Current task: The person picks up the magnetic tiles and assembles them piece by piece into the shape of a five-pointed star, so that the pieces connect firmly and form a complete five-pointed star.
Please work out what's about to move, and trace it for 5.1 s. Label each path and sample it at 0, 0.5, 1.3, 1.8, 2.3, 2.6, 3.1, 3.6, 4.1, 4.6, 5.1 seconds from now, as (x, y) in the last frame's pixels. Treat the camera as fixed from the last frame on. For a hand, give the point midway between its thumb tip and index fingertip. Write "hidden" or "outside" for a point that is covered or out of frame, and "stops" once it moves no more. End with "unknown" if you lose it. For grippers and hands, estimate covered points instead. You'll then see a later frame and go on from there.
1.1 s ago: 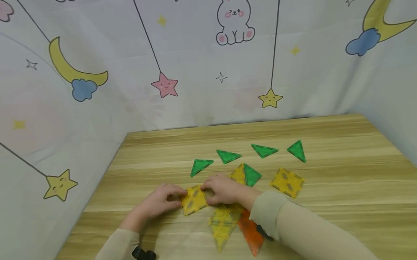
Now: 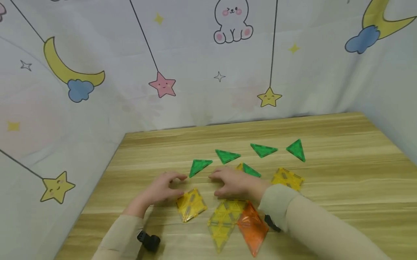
green triangle magnetic tile: (226, 156) (224, 157) (220, 166) (216, 169) (214, 169) (211, 169) (210, 170) (210, 170) (207, 170) (204, 167) (204, 165)
left hand: (183, 183) (193, 166) (190, 166) (192, 167) (192, 167) (193, 169) (197, 170) (198, 173) (195, 172) (192, 171) (193, 168)
right hand: (207, 183) (220, 164) (218, 169) (215, 169) (215, 168) (211, 168) (211, 169) (211, 167) (215, 163) (255, 148) (268, 151)

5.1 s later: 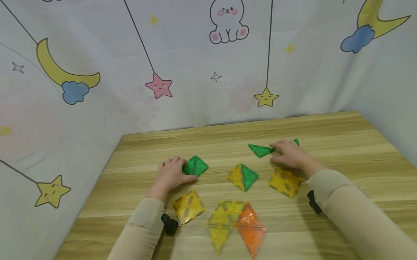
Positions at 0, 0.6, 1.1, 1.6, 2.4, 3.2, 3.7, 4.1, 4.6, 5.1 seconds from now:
green triangle magnetic tile: (261, 150) (259, 149) (260, 148) (260, 148) (248, 150) (249, 151) (253, 152) (256, 155) stops
green triangle magnetic tile: (296, 142) (296, 142) (292, 149) (292, 149) (279, 151) (276, 153) (273, 154) (266, 155) stops
left hand: (190, 169) (209, 157) (229, 152) (253, 154) (241, 153) (242, 151) (245, 153) (249, 155) (240, 160) (230, 163)
right hand: (266, 151) (262, 156) (278, 148) (282, 151) (273, 151) (275, 154) (271, 152) (264, 152) (265, 153) unknown

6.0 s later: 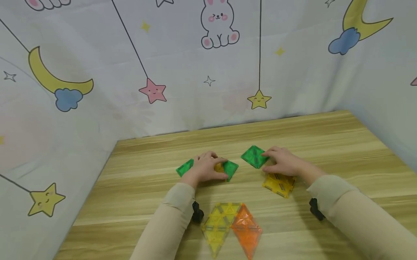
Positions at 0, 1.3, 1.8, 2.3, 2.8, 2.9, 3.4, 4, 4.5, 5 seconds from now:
yellow and orange magnetic tile assembly: (231, 226) (231, 226) (231, 226) (234, 217) (233, 216) (233, 216) (233, 216) (233, 215) stops
left hand: (224, 167) (204, 205) (193, 205) (208, 214) (210, 216) (210, 215) (210, 214) (210, 214) (211, 212) (220, 202)
right hand: (258, 161) (245, 202) (241, 216) (250, 213) (250, 213) (250, 213) (248, 213) (245, 207) (227, 195) (226, 198)

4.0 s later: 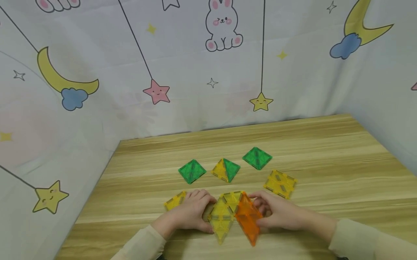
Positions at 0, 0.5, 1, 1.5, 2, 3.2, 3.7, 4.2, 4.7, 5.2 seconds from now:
left hand: (212, 214) (213, 212) (221, 202) (224, 198) (227, 199) (225, 206) (225, 205) (225, 204) (215, 204) (211, 215)
right hand: (247, 207) (229, 196) (228, 198) (236, 194) (235, 198) (232, 206) (229, 200) (234, 195) (248, 199) (249, 209)

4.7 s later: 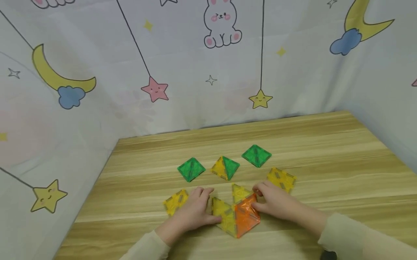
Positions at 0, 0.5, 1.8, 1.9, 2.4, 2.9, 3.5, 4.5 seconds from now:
left hand: (215, 202) (211, 213) (211, 215) (211, 213) (217, 203) (219, 195) (222, 199) (229, 202)
right hand: (248, 197) (248, 207) (245, 201) (244, 200) (243, 197) (245, 190) (245, 191) (240, 200)

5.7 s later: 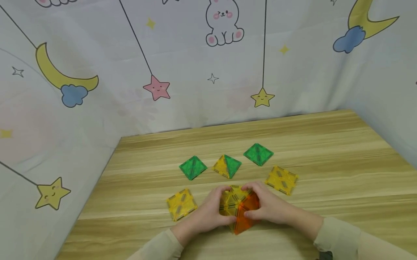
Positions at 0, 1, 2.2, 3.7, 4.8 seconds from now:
yellow and green magnetic tile square: (227, 166) (227, 166) (227, 166) (227, 166) (229, 177)
yellow and orange magnetic tile assembly: (238, 208) (238, 213) (239, 221) (240, 225) (240, 225)
left hand: (230, 200) (231, 202) (234, 212) (220, 167) (221, 177)
right hand: (238, 199) (238, 205) (239, 217) (228, 168) (231, 176)

